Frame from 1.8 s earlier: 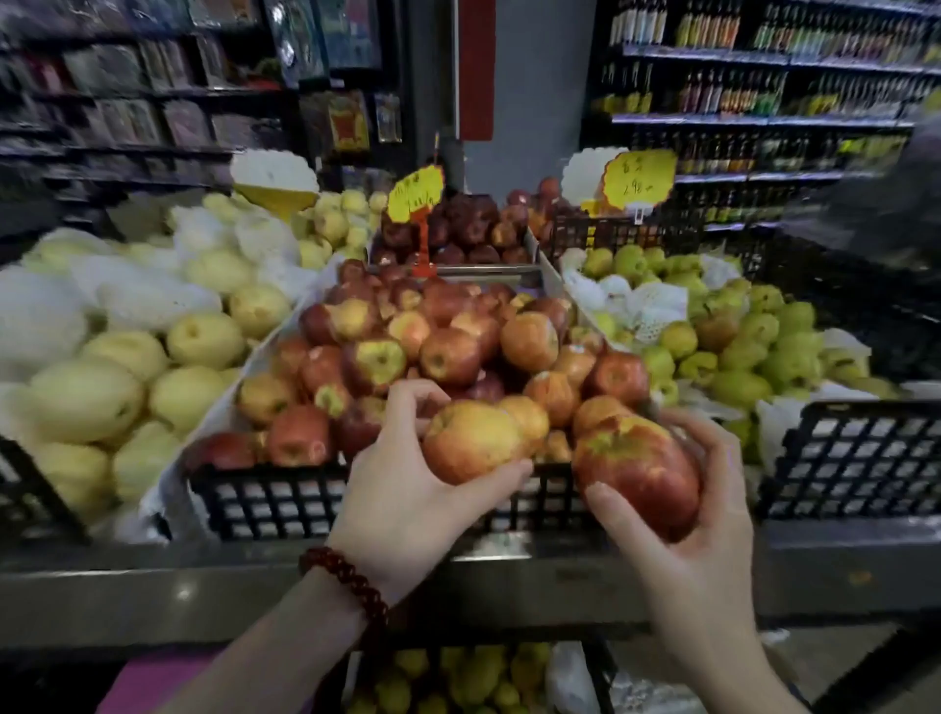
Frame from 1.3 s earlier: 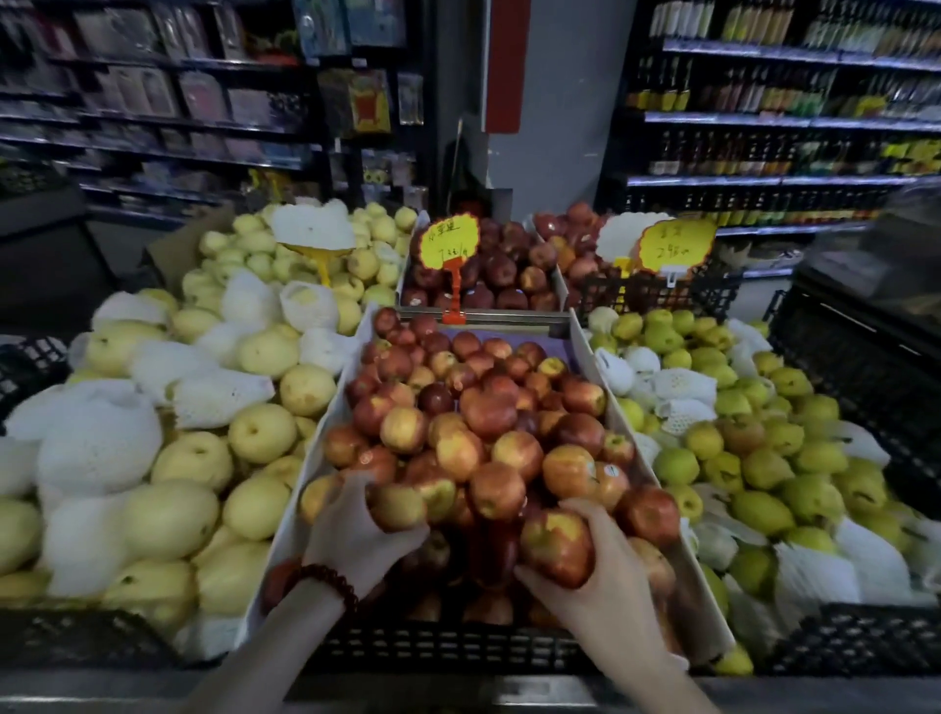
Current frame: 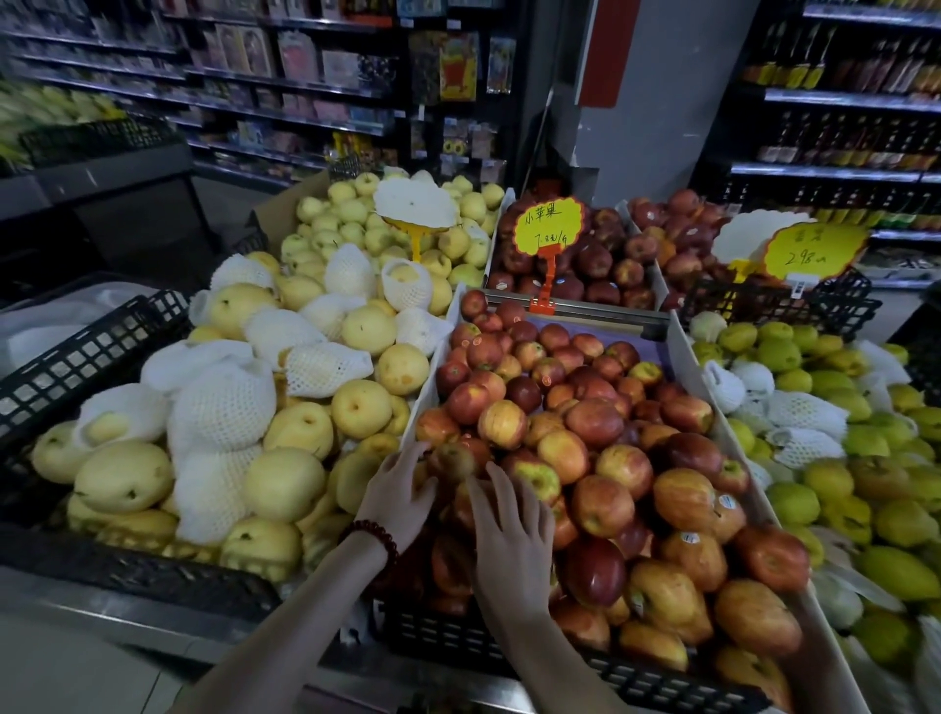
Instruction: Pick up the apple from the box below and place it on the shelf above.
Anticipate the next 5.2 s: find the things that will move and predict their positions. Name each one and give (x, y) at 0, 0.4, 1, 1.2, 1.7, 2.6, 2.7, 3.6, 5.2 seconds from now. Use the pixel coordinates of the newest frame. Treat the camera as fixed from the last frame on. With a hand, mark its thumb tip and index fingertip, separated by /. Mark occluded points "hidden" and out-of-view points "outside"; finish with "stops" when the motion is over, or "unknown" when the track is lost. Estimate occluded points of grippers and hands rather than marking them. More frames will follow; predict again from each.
red apple: hidden hidden hidden hidden outside outside outside outside (593, 647)
left hand: (438, 473)/(434, 437) (440, 487)/(442, 448) (580, 621)/(579, 607) outside outside outside outside outside outside/(596, 580)

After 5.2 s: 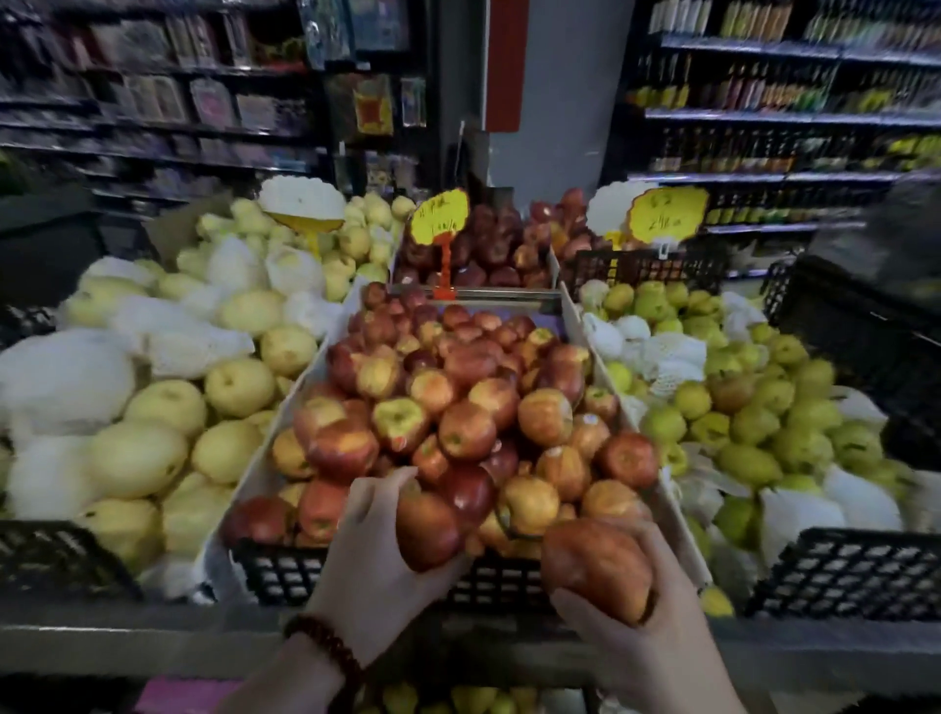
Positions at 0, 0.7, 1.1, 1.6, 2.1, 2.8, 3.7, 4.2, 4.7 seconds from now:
red apple: (426, 530) (505, 521) (501, 512) stops
orange-red apple: (595, 568) (576, 529) (579, 534) (579, 534) (579, 534) (579, 534) (579, 534) (579, 534) hidden
streaked orange apple: outside outside outside outside outside outside outside (413, 515) (416, 302)
left hand: (483, 569)/(433, 472) (529, 552)/(515, 456) (516, 453)/(506, 420) outside outside outside outside unknown
right hand: (608, 630)/(624, 535) (557, 548)/(590, 509) (567, 487)/(561, 465) outside outside outside outside unknown

